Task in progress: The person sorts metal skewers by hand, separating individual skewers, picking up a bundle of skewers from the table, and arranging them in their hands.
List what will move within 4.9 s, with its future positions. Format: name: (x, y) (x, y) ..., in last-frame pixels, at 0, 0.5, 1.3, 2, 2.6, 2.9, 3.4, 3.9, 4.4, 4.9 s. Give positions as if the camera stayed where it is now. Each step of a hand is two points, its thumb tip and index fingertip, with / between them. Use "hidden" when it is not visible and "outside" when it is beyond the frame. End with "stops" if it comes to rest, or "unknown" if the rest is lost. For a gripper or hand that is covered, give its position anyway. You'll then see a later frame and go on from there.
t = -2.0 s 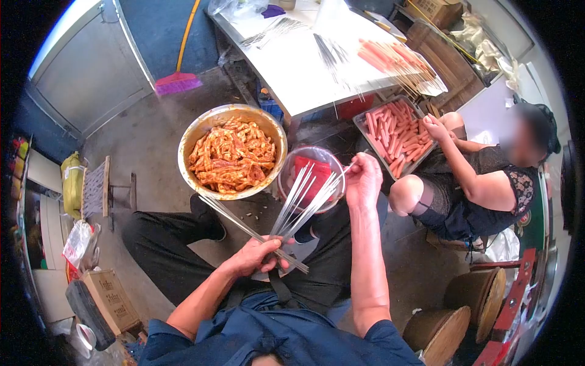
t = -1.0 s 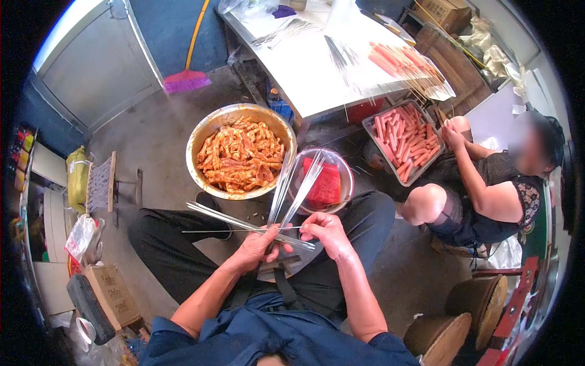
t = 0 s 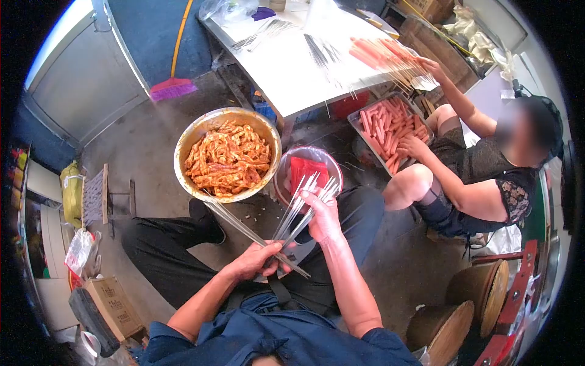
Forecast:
bundle of metal skewers: (283, 229) (285, 227) (284, 227) (284, 229) (284, 231) (284, 231) (284, 229) (275, 230) (262, 209) (230, 194)
single metal skewer: hidden hidden hidden hidden hidden hidden (299, 199) (320, 158) (287, 192) hidden
left hand: (281, 245)/(293, 247) (279, 242)/(291, 241) (279, 242)/(291, 241) (279, 244)/(292, 242) (279, 243)/(292, 243) (279, 244)/(291, 243) (278, 242)/(291, 241) (273, 241)/(286, 240) (260, 222)/(276, 221) (234, 207)/(246, 215)
right hand: (305, 193)/(304, 189) (306, 193)/(304, 188) (304, 189)/(302, 186) (305, 191)/(303, 187) (305, 192)/(303, 186) (303, 192)/(303, 188) (312, 178)/(314, 177) (367, 133)/(366, 137) (319, 183)/(318, 186) (263, 239)/(264, 238)

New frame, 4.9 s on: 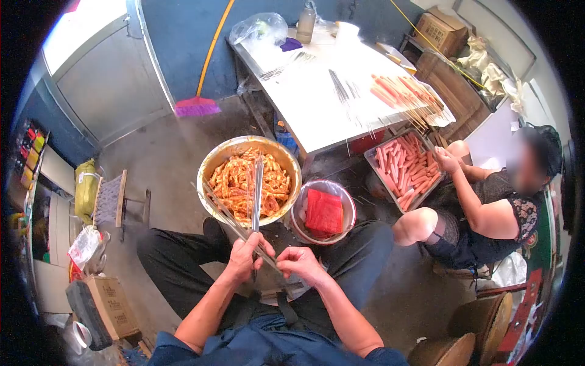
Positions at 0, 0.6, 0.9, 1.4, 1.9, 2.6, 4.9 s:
bundle of metal skewers: (251, 220) (248, 206) (248, 186) (294, 60) (316, 66) (299, 63) (296, 69)
left hand: (254, 232)/(264, 240) (257, 227)/(260, 243) (262, 214)/(261, 233) (313, 71)/(309, 89) (328, 85)/(320, 100) (291, 71)/(288, 70) unknown
right hand: (278, 264)/(279, 263) (275, 270)/(272, 270) (278, 269)/(280, 267) (280, 276)/(282, 273) stops

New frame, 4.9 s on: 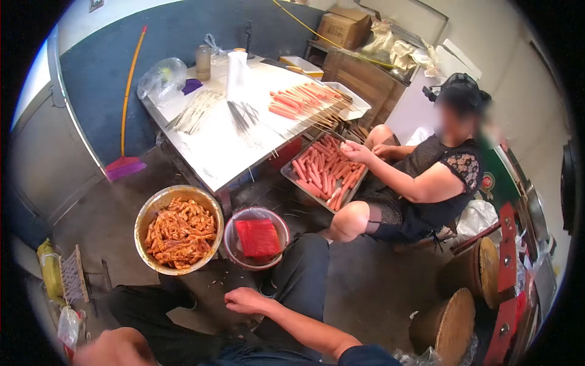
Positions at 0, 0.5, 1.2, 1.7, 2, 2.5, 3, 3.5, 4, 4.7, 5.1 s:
bundle of metal skewers: (245, 121) (245, 121) (233, 122) (240, 128) (227, 145) (200, 183) (190, 182) (201, 76) (211, 70) (221, 116) (213, 123)

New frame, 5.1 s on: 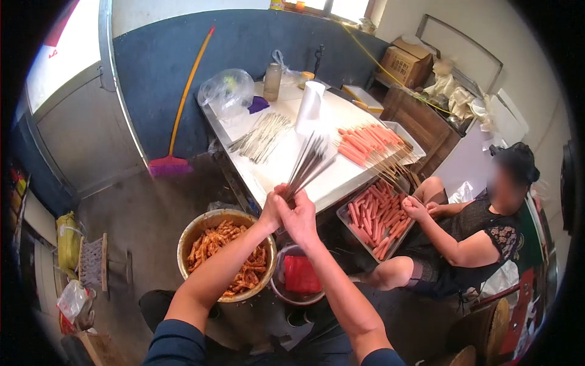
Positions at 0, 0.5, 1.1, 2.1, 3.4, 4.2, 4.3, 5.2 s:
bundle of metal skewers: (300, 176) (240, 281) (241, 290) (266, 284) (261, 288) (258, 287) (258, 287) (268, 291)
left hand: (294, 201)/(296, 200) (240, 269)/(233, 259) (246, 295)/(250, 293) (264, 318)/(270, 321) (262, 321)/(262, 320) (262, 319)/(263, 320) (262, 320)/(264, 321) (268, 326)/(269, 326)
right hand: (276, 200)/(280, 192) (224, 279)/(221, 264) (238, 307)/(235, 292) (282, 296)/(281, 296) (287, 288)/(287, 289) (285, 288)/(286, 285) (284, 288)/(284, 283) (283, 288)/(285, 288)

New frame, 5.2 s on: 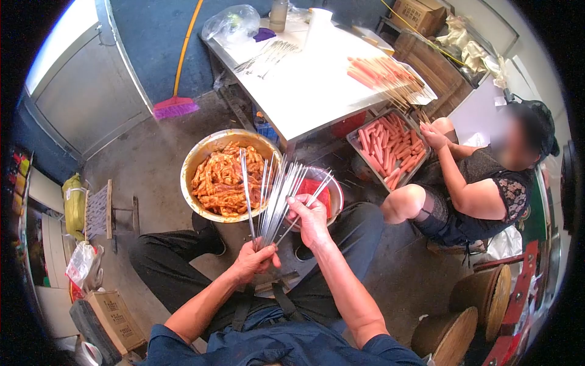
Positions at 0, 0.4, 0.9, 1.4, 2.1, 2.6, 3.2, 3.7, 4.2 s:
bundle of metal skewers: (274, 205) (273, 205) (276, 206) (280, 205) (281, 205) (280, 207) (270, 202) (265, 183) (281, 196)
single metal skewer: hidden hidden hidden hidden hidden hidden (348, 157) (258, 222) (247, 240)
left hand: (274, 247)/(275, 249) (271, 244)/(274, 245) (272, 246)/(275, 246) (273, 247)/(274, 248) (273, 247)/(275, 248) (273, 247)/(275, 248) (269, 242)/(272, 243) (269, 223)/(273, 227) (271, 238)/(275, 243)
right hand: (291, 200)/(293, 201) (296, 200)/(297, 200) (299, 199)/(300, 195) (300, 193)/(299, 192) (299, 194)/(298, 192) (301, 192)/(301, 190) (388, 159)/(386, 163) (296, 210)/(295, 208) (317, 206)/(310, 208)

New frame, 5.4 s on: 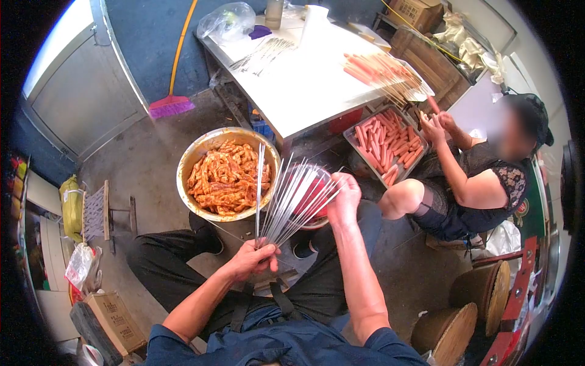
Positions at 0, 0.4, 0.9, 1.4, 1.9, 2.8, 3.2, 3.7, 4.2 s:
bundle of metal skewers: (285, 203) (251, 186) (254, 188) (265, 191) (285, 204) (282, 201) stops
single metal skewer: (309, 203) (326, 161) (273, 210) (233, 236) hidden hidden hidden hidden hidden
left hand: (274, 246)/(277, 252) (255, 228)/(262, 233) (258, 226)/(264, 230) (262, 232)/(268, 236) (273, 244)/(281, 247) (272, 240)/(278, 241) stops
right hand: (336, 176)/(337, 176) (382, 168)/(381, 169) (308, 203)/(306, 202) (285, 240)/(284, 239) (305, 190)/(304, 186) (310, 191)/(308, 188) (308, 189)/(306, 185) stops

